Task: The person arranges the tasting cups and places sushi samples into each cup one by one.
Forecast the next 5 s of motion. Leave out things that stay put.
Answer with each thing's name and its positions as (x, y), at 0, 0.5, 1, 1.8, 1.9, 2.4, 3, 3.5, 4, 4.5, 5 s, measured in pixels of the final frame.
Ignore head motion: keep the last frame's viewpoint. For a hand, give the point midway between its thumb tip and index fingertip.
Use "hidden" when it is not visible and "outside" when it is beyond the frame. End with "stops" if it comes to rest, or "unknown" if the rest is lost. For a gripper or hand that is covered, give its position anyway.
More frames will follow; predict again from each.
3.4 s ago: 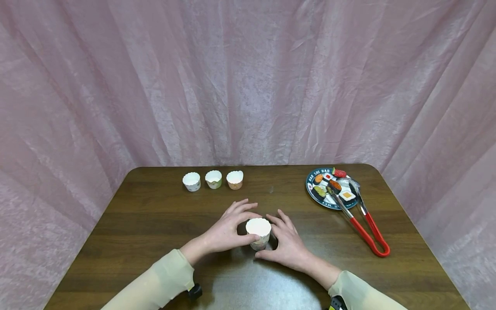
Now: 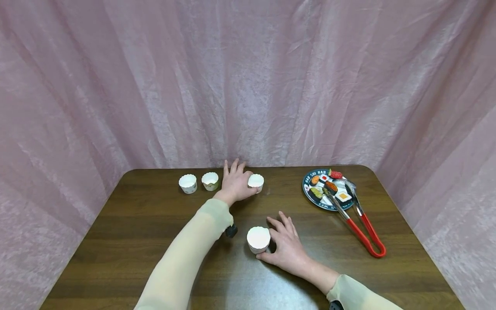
left hand: (254, 181) (254, 177) (252, 173) (249, 179) (249, 182) (252, 193) (255, 226) (256, 233) (258, 235) stops

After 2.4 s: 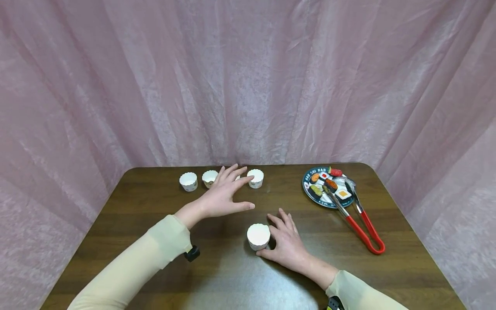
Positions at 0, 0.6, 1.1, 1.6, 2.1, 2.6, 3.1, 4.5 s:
green paper cup: (258, 234) (258, 234) (258, 234) (258, 235) (258, 235) (258, 234) (258, 232) (229, 208)
left hand: (252, 191) (255, 223) (256, 231) (258, 232) (258, 236) (259, 235) (259, 234) (230, 208)

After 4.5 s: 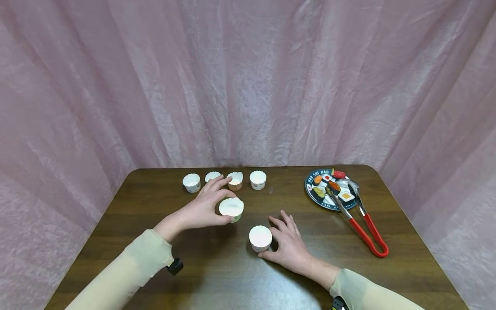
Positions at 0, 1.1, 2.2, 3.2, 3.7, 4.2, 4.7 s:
green paper cup: (231, 209) (184, 203) stops
left hand: (233, 209) (186, 201) (185, 200) (203, 194) (233, 218) (251, 234) (257, 235)

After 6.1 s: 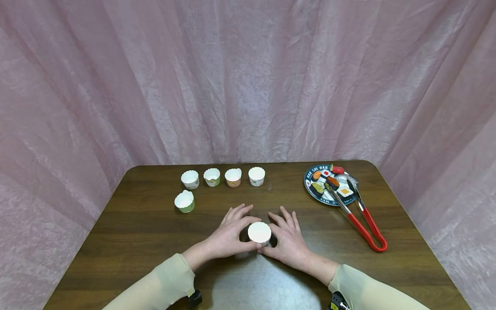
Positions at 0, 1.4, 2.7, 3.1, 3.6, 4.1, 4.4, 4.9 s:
white paper cup with pink print: (260, 232) (242, 213) (212, 200) stops
left hand: (258, 232) (242, 212) (212, 199) (210, 200) (211, 195) (218, 194) (226, 198) (242, 212)

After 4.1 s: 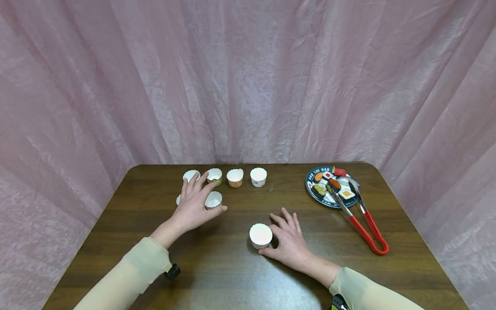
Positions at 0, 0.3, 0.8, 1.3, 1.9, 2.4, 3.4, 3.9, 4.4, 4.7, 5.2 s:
white patterned paper cup: (260, 234) (260, 234) (260, 234) (260, 234) (260, 234) (261, 235) (261, 233) (259, 229) (252, 220) (241, 205) (236, 198)
left hand: (220, 194) (228, 198) (244, 213) (256, 232) (259, 234) (260, 234) (261, 234) (259, 229) (252, 219) (242, 204) (236, 195)

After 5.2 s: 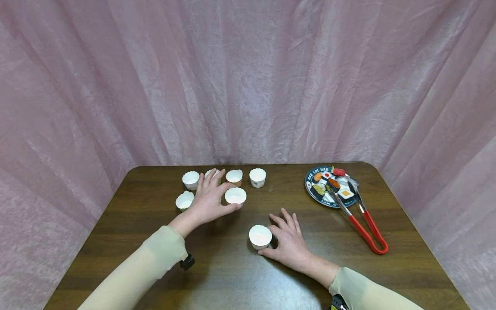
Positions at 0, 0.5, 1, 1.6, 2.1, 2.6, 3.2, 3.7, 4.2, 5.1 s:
white patterned paper cup: (260, 237) (260, 237) (260, 236) (260, 236) (261, 237) (265, 234) (274, 205) (266, 199) (264, 201) (263, 202)
left hand: (236, 195) (238, 199) (237, 200) (233, 192) (224, 195) (225, 222) (230, 237) (230, 240) stops
right hand: (260, 242) (260, 242) (260, 242) (260, 242) (260, 242) (264, 240) (271, 210) (265, 203) stops

